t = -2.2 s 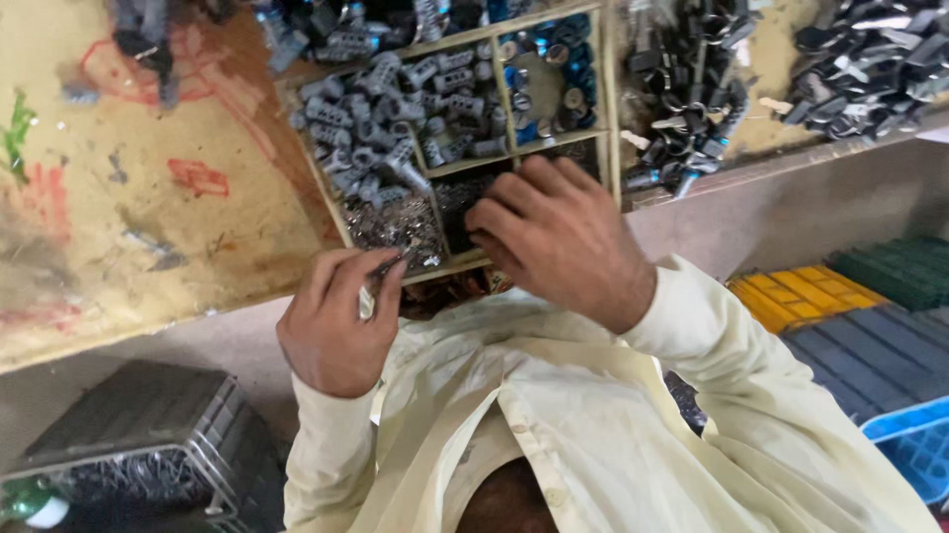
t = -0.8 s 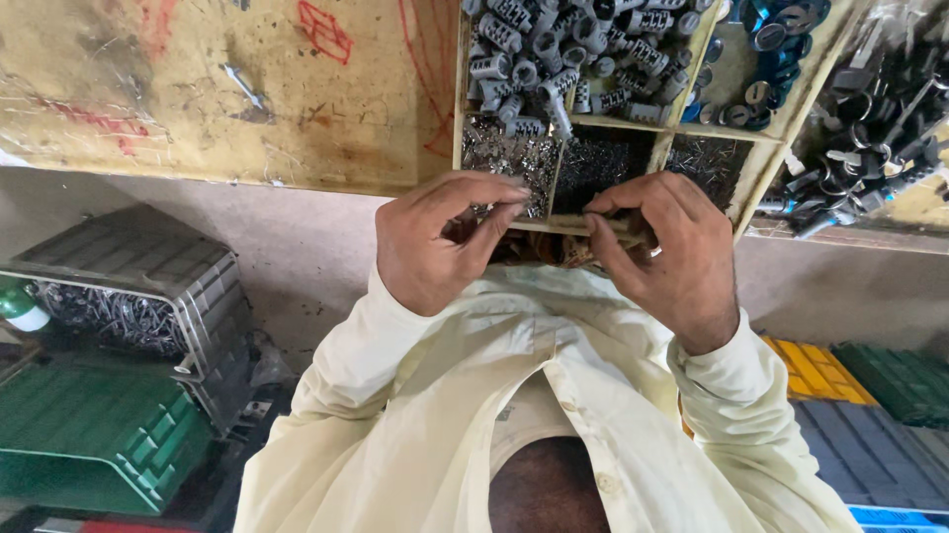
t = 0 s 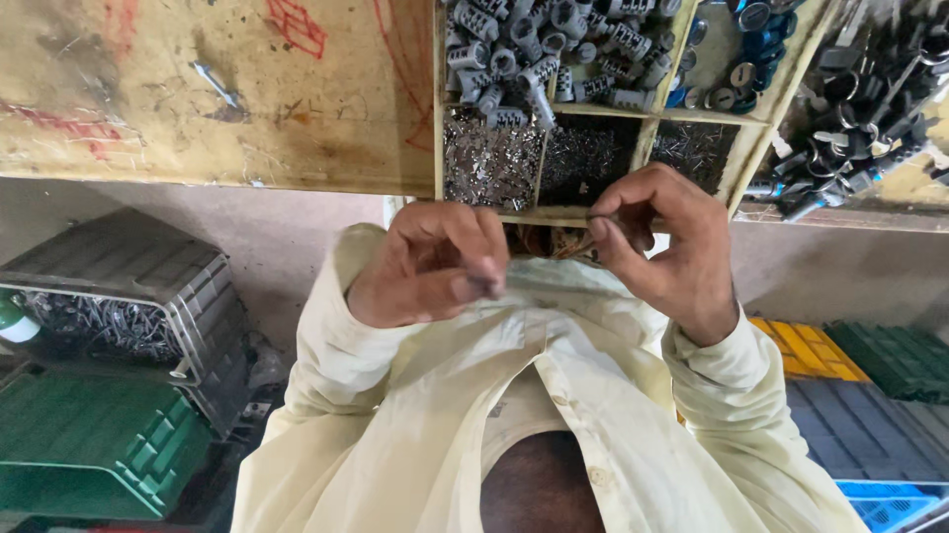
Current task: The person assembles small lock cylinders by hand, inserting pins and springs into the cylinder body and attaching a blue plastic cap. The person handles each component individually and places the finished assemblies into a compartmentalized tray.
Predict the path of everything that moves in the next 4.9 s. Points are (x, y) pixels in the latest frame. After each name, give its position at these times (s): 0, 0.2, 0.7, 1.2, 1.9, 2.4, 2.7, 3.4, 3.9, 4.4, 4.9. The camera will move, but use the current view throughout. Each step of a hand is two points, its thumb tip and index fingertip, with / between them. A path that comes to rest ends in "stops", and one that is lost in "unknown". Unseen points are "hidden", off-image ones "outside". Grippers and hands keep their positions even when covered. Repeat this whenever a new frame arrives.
small metal lock shutter piece: (491, 284) (595, 227) (607, 224) (601, 223) (634, 237) (668, 231) (667, 229) (664, 217) (591, 234) (494, 250) (493, 205)
left hand: (477, 289)/(491, 271) (579, 238)/(581, 211) (584, 231)/(597, 211) (578, 239)/(584, 214) (617, 253)/(620, 227) (651, 244)/(657, 222) (649, 241)/(654, 223) (643, 217)/(661, 212) (578, 252)/(580, 232) (492, 262)/(495, 241) (484, 219)/(479, 198)
right hand: (596, 222)/(609, 212) (622, 224)/(622, 216) (623, 228)/(620, 223) (612, 229)/(635, 221) (692, 198)/(708, 183) (713, 209)/(729, 196) (719, 206)/(744, 197) (671, 225)/(705, 224) (616, 246)/(620, 245) (517, 267)/(511, 248) (581, 109)/(614, 88)

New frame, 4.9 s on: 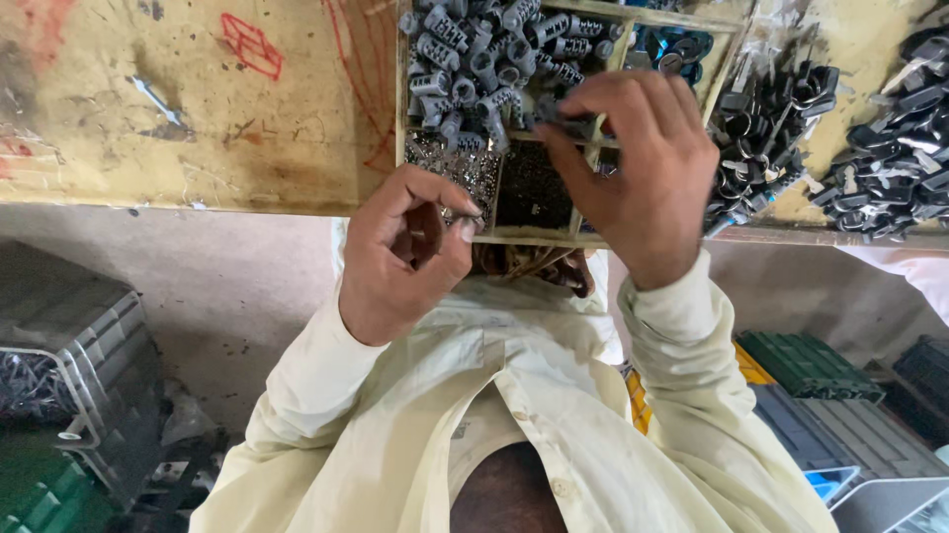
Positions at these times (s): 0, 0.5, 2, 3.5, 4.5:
grey lock cylinder with blue cap: (546, 113) (560, 258) (517, 244) (560, 260) (667, 179)
left hand: (464, 232)/(459, 212) (541, 262)/(538, 247) (538, 251)/(562, 219) (579, 264)/(601, 224) (744, 194)/(763, 169)
right hand: (552, 132)/(584, 114) (563, 267)/(581, 241) (589, 258)/(600, 236) (624, 263)/(614, 243) (753, 204)/(787, 191)

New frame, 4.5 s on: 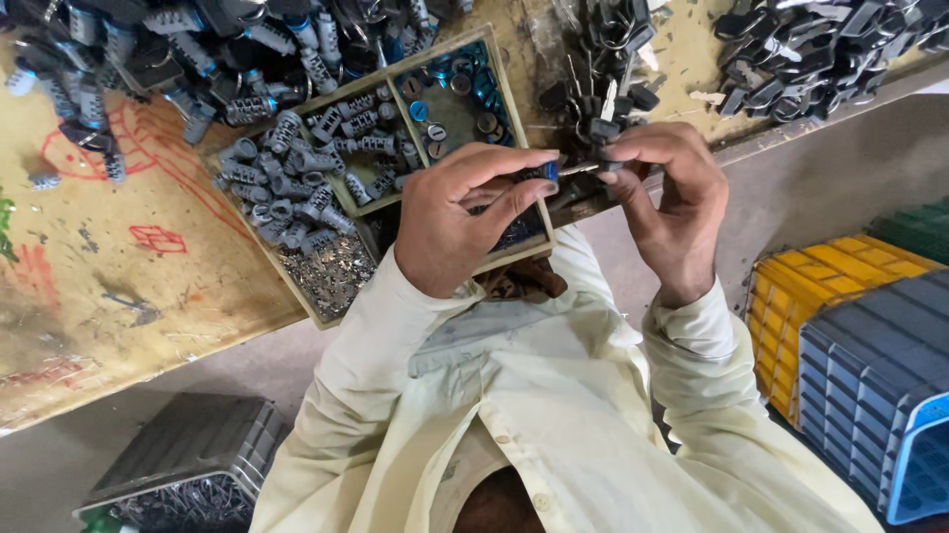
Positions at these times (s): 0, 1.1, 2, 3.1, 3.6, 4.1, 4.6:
grey lock cylinder with blue cap: (534, 173) hidden (588, 124) stops
black-headed keys on a ring: (596, 166) (611, 119) hidden hidden hidden hidden hidden
small metal lock shutter piece: hidden hidden (352, 319) (403, 301) (422, 292) (420, 283) (413, 289)
left hand: (539, 188)/(549, 154) (533, 268)/(526, 199) (353, 332)/(336, 303) (394, 320)/(389, 302) (405, 304)/(404, 283) (404, 307)/(402, 285) (393, 308)/(391, 290)
right hand: (601, 168)/(617, 146) (646, 133)/(666, 102) (408, 290)/(400, 284) (428, 300)/(422, 284) (441, 286)/(444, 273) (442, 277)/(445, 264) (453, 279)/(434, 270)

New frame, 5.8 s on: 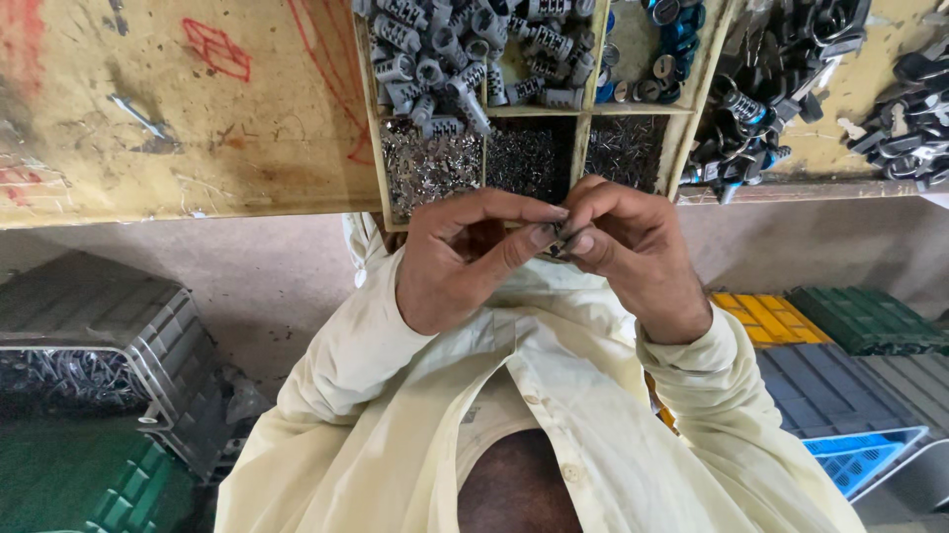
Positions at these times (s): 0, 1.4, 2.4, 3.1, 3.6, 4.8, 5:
small metal lock shutter piece: (559, 227) (557, 259) (600, 214) (576, 210) (534, 239) hidden hidden
left hand: (540, 241)/(552, 219) (540, 276)/(554, 253) (577, 218)/(598, 215) (557, 215)/(576, 208) (531, 253)/(526, 238) (535, 249)/(522, 231) (533, 249)/(516, 231)
right hand: (579, 238)/(573, 232) (617, 200)/(640, 176) (612, 227)/(643, 226) (591, 225)/(615, 221) (549, 257)/(557, 248) (571, 246)/(578, 218) (566, 235)/(569, 215)

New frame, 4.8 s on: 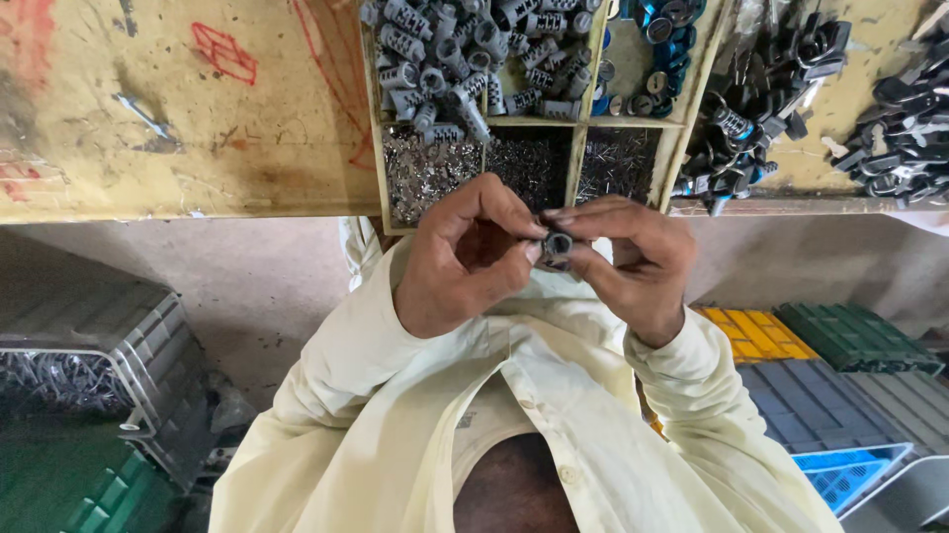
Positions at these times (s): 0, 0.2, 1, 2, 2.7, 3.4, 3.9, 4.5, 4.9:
grey lock cylinder with blue cap: (558, 244) (546, 243) (519, 241) (568, 234) (646, 214) (705, 201) (706, 186) (713, 172) (716, 169)
left hand: (530, 256)/(517, 238) (528, 256)/(511, 238) (516, 261)/(526, 227) (552, 254)/(566, 218) (640, 238)/(662, 201) (696, 219)/(725, 186) (699, 210)/(724, 171) (706, 194)/(731, 158) (711, 190)/(732, 151)
right hand: (565, 254)/(573, 226) (560, 243)/(564, 222) (552, 259)/(559, 243) (594, 236)/(596, 214) (721, 185)/(742, 174) (727, 193)/(745, 167) (729, 210)/(746, 184) (855, 172)/(874, 164) (744, 184)/(846, 152)

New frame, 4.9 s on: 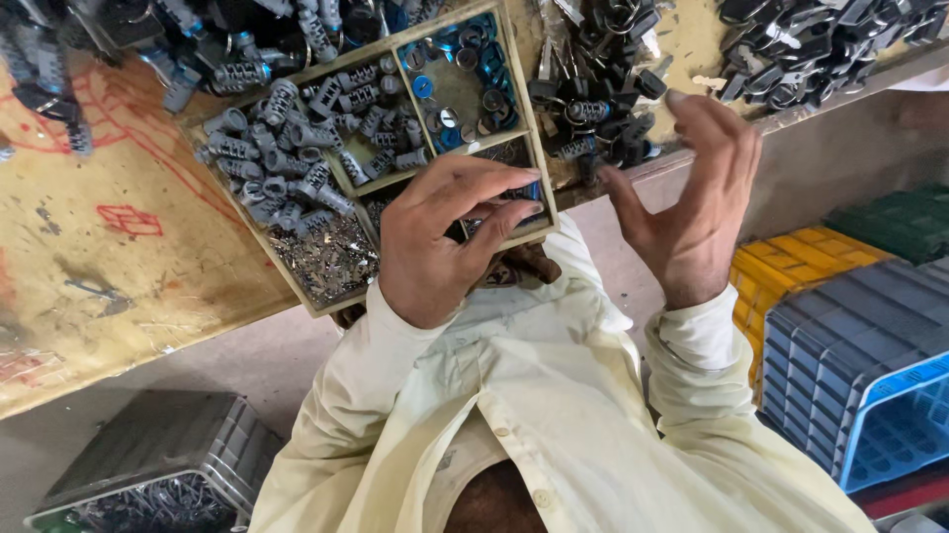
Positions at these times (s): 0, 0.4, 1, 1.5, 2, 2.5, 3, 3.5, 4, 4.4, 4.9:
grey lock cylinder with blue cap: (523, 191) (523, 199) (528, 198) (528, 189) (529, 180) (542, 158) (545, 164) (532, 172) (538, 174) (558, 119) (548, 124)
black-headed keys on a ring: hidden hidden hidden hidden (647, 109) (596, 126) (584, 150) (592, 169) (595, 178) (605, 160) (595, 166)
left hand: (531, 209)/(528, 171) (530, 220)/(526, 180) (534, 218)/(534, 178) (531, 209)/(532, 170) (537, 197)/(540, 160) (546, 178)/(551, 139) (554, 181)/(556, 146) (560, 185)/(552, 155) (559, 197)/(549, 146) (468, 364)/(455, 345) outside
right hand: (601, 171)/(666, 114) (668, 111)/(699, 86) (601, 129)/(630, 95) (694, 105)/(706, 79) (637, 127)/(670, 105) (600, 139)/(619, 126) (606, 163)/(598, 148) (597, 188)/(602, 144) (584, 171)/(584, 159) (580, 148)/(594, 128) (567, 153)/(577, 130)

